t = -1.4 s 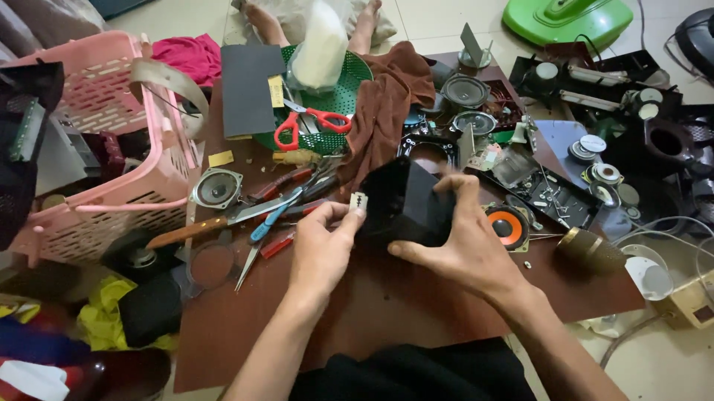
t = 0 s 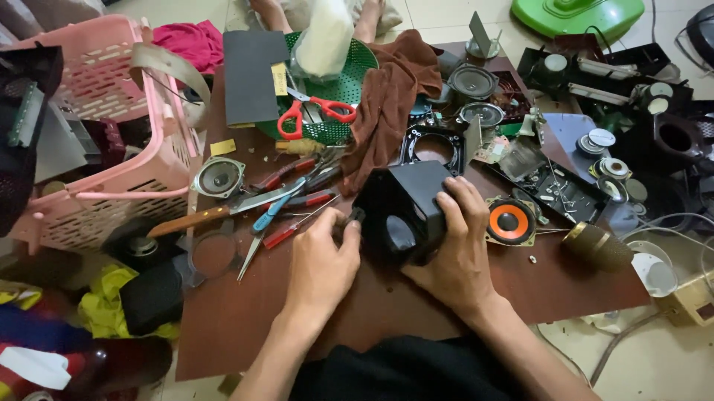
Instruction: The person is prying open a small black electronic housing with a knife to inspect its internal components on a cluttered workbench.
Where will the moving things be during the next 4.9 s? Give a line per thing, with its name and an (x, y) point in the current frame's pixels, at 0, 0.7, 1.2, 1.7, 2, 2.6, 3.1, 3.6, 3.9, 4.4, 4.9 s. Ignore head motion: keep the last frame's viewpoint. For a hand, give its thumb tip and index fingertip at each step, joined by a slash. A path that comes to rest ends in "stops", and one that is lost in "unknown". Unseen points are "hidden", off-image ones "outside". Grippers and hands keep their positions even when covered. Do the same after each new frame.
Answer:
black plastic speaker housing: (404, 212) (402, 214) (403, 211) (404, 210) (406, 210) (405, 208) (406, 209) (429, 191) stops
razor blade: (356, 216) hidden hidden hidden (353, 225) (364, 222) (364, 223) (400, 224) (397, 216) (386, 209) (378, 205)
left hand: (355, 228)/(355, 230) (369, 254)/(365, 238) (366, 238)/(362, 228) (373, 251)/(373, 239) (354, 235)/(352, 234) (364, 229)/(361, 229) (364, 225)/(362, 227) (400, 232)/(398, 234) (396, 225)/(393, 228) (383, 216)/(381, 218) (376, 213)/(374, 214)
right hand: (405, 243)/(439, 188) (400, 247)/(428, 203) (398, 248)/(435, 195) (406, 243)/(432, 192) (407, 238)/(446, 187) (396, 234)/(447, 181) (398, 235)/(449, 183) (412, 231)/(479, 168) (414, 226)/(483, 166) (411, 229)/(478, 168) (411, 233)/(477, 166)

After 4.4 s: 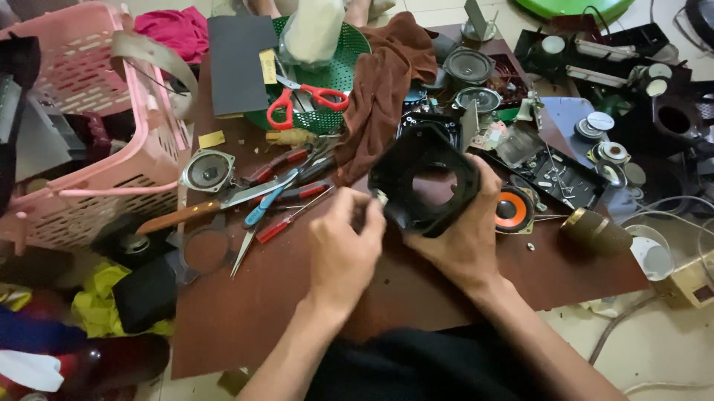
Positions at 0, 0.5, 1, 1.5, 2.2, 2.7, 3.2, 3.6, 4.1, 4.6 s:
black plastic speaker housing: (424, 180) (423, 180) (412, 175) (407, 182) (403, 182) (396, 175) stops
razor blade: (379, 198) (371, 193) (336, 209) (334, 216) (329, 221) stops
blue-handled screwdriver: (274, 196) (274, 196) (274, 196) (274, 196) (274, 196) (274, 196) (279, 197) (304, 193) stops
metal tweezers: (245, 245) (245, 245) (245, 245) (245, 245) (245, 245) (245, 245) (248, 239) (251, 234) (265, 212) (270, 224)
left hand: (377, 206)/(375, 208) (370, 202)/(368, 204) (341, 216)/(342, 212) (327, 217)/(330, 205) (280, 211)/(289, 229) (198, 235)/(191, 222) (266, 222)/(257, 210) (303, 232)/(291, 216) (288, 224)/(279, 216) (276, 236)/(266, 221)
right hand: (406, 218)/(474, 154) (406, 222)/(473, 151) (385, 224)/(466, 149) (382, 231)/(444, 166) (381, 236)/(438, 169) (363, 252)/(365, 238) (329, 256)/(330, 246) (366, 249)/(366, 244) (367, 245)/(367, 242) (363, 240)/(361, 241)

